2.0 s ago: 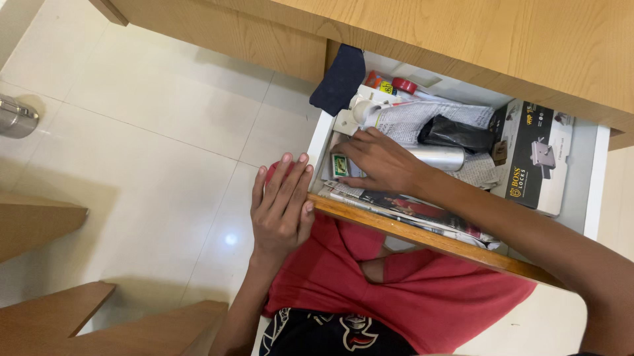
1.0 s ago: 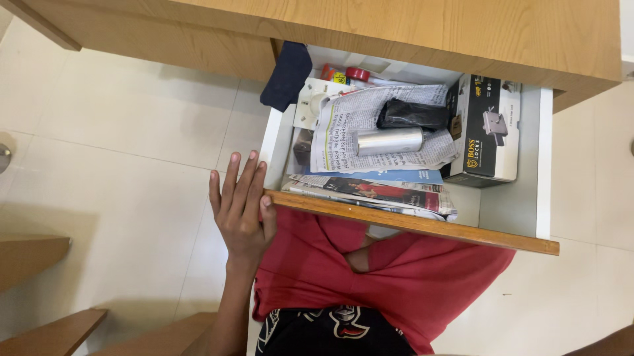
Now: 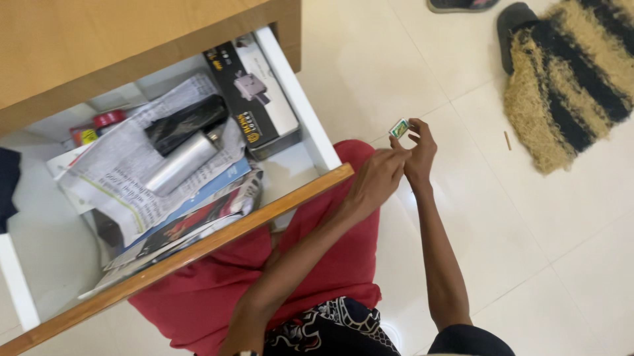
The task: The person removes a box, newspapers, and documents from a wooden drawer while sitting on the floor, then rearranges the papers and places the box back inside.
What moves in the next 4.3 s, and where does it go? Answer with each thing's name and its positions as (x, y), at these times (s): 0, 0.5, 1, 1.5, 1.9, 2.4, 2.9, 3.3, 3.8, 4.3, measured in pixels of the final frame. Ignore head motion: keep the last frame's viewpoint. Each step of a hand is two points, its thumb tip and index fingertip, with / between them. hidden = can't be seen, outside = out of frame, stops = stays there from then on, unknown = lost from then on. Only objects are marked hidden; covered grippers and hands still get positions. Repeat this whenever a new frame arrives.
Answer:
small green matchbox: (399, 129) (393, 122) (392, 111) stops
silver cylindrical capacitor: (181, 164) (181, 164) (181, 164) (181, 164) (182, 168) (172, 163) (434, 135) (467, 105) (423, 104) (418, 102)
left hand: (397, 164)/(403, 156) (386, 136)/(385, 130) (418, 130)/(415, 98) (212, 229)/(216, 209) (168, 197)/(146, 184) (154, 200)/(131, 175) (401, 195)/(373, 136) (460, 128)/(466, 84) (421, 116)/(424, 93) (410, 112)/(417, 90)
right hand: (395, 136)/(411, 119) (393, 129)/(406, 113) (407, 109)/(415, 92) (281, 147)/(276, 123) (198, 181)/(163, 159) (189, 177)/(157, 146) (452, 179)/(445, 93) (453, 123)/(482, 94) (420, 112)/(438, 85) (415, 109)/(430, 89)

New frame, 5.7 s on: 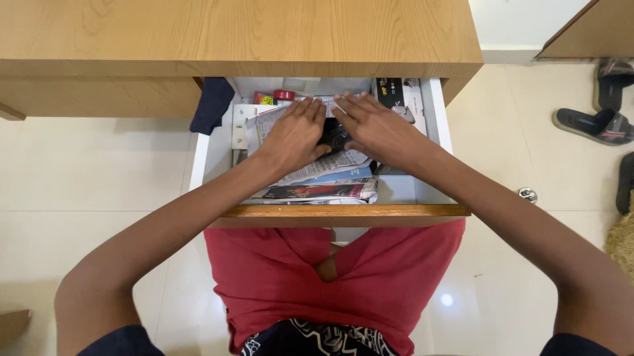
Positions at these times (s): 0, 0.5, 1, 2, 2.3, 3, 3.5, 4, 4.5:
folded black plastic bag: (335, 134) (340, 138) (444, 112) (484, 224) (510, 220) (518, 209) stops
folded newspaper sheet: (312, 148) (312, 148) (312, 148) (312, 148) (312, 148) (312, 148) (314, 141) (316, 102) (596, 216)
left hand: (327, 148)/(321, 99) (330, 153)/(325, 138) (446, 140)/(456, 100) (462, 220)/(468, 213) (491, 225)/(499, 202) (333, 117)/(329, 104) (294, 122)/(290, 109) (325, 132)/(336, 118) outside
right hand: (353, 149)/(340, 110) (348, 148)/(348, 135) (458, 136)/(475, 103) (488, 235)/(496, 230) (503, 230)/(532, 225) (425, 158)/(430, 130) (343, 136)/(329, 91) (408, 129)/(386, 107) outside

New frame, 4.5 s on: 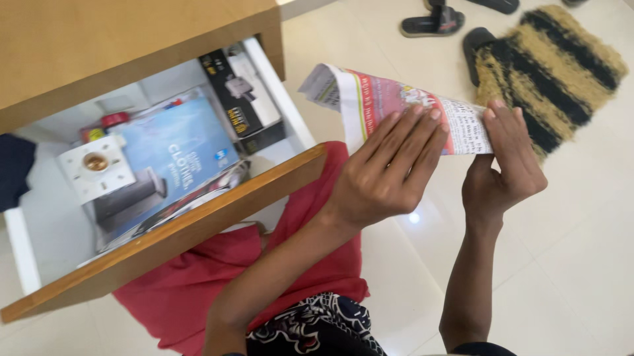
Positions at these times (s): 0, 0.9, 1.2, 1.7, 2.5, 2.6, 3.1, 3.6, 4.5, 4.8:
folded newspaper sheet: (401, 114) (408, 169) (411, 158) (411, 175) stops
white bulb holder with brass socket: (96, 166) (96, 166) (96, 166) (96, 166) (97, 151) (100, 135) (378, 96) (422, 160) (417, 179) (417, 179)
left hand: (428, 142)/(437, 122) (387, 194)/(388, 182) (403, 202)/(408, 187) (183, 220)/(146, 250) (103, 160)/(105, 152) (104, 150)/(106, 133) (368, 109)/(384, 62) (402, 178)/(413, 155) (392, 198)/(411, 166) (249, 179)/(247, 133)
right hand: (488, 132)/(484, 110) (417, 201)/(416, 184) (403, 192)/(408, 174) (305, 130)/(293, 133) (172, 142)/(141, 134) (180, 137)/(139, 126) (378, 117)/(376, 116) (419, 175)/(420, 169) (411, 200)/(411, 191) (377, 146)/(370, 141)

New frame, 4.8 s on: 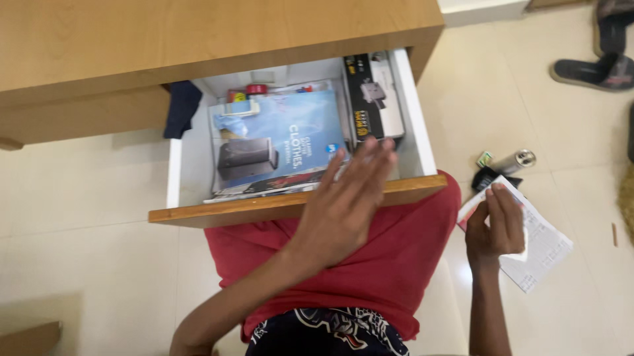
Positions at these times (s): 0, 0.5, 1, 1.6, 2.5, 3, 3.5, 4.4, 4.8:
blue and white brochure: (280, 136) (279, 138) (283, 140) (283, 128) (623, 196) (517, 224) (528, 216) (524, 239) (524, 239)
left hand: (365, 189)/(388, 150) (244, 108)/(244, 99) (251, 125)/(251, 101) (236, 124)/(255, 96) (571, 209)/(607, 197) (491, 231)/(514, 222) (501, 230)/(531, 222) (428, 346)/(369, 286) (257, 137)/(254, 116)
right hand: (493, 197)/(488, 191) (294, 122)/(281, 97) (294, 132)/(282, 99) (324, 115)/(286, 88) outside/(626, 211) (538, 263)/(534, 234) (563, 263)/(562, 230) (477, 211)/(484, 207) (319, 121)/(298, 105)

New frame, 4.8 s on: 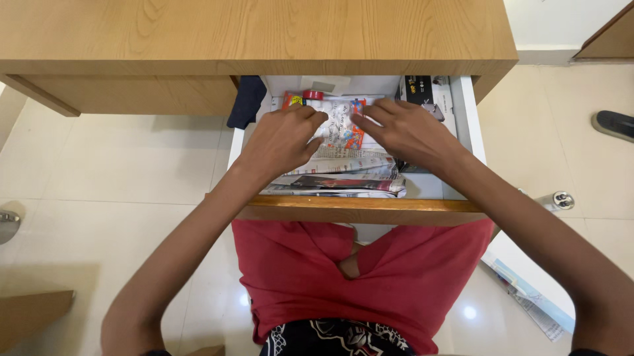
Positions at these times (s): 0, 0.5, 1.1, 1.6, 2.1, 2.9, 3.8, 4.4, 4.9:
clear and orange packet of white balls: (332, 122) (321, 123) (337, 125) (573, 328) outside (531, 267) stops
white square plastic frame: (325, 85) (325, 85) (325, 85) (325, 85) (325, 85) (325, 85) (325, 85) (325, 85) (314, 109)
left hand: (315, 140)/(316, 121) (285, 149)/(305, 111) (325, 160)/(326, 100) (450, 313)/(495, 266) (620, 264)/outside (503, 267)/(523, 252) (547, 247)/(539, 244) (528, 245)/(550, 185) (294, 115)/(305, 98)
right hand: (375, 134)/(359, 117) (354, 132)/(339, 118) (376, 99)/(363, 94) outside outside (535, 280)/(545, 258) (548, 286)/(555, 273) (586, 174)/outside (347, 120)/(329, 107)

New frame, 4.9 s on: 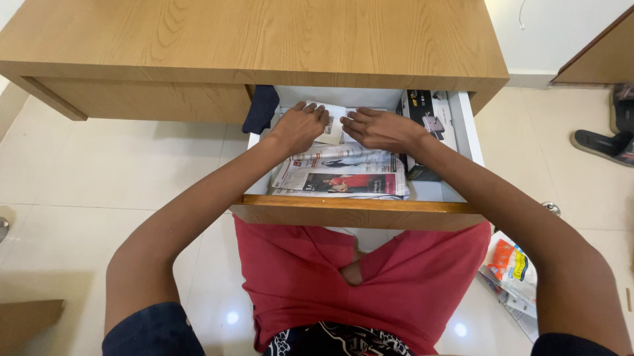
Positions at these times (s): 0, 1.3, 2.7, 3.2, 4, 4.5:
white square plastic frame: (330, 124) (632, 194) (543, 216) (554, 216) stops
red tape roll: (329, 124) (329, 124) (329, 124) (329, 124) (327, 120) (343, 127)
left hand: (311, 128)/(322, 113) (585, 203)/outside (514, 212)/(551, 184) (606, 168)/outside (319, 123)/(325, 119) (337, 132)/(340, 128)
right hand: (364, 135)/(347, 122) (592, 213)/outside (527, 243)/(576, 205) (588, 184)/(628, 162) (358, 127)/(341, 117) (356, 141)/(348, 125)

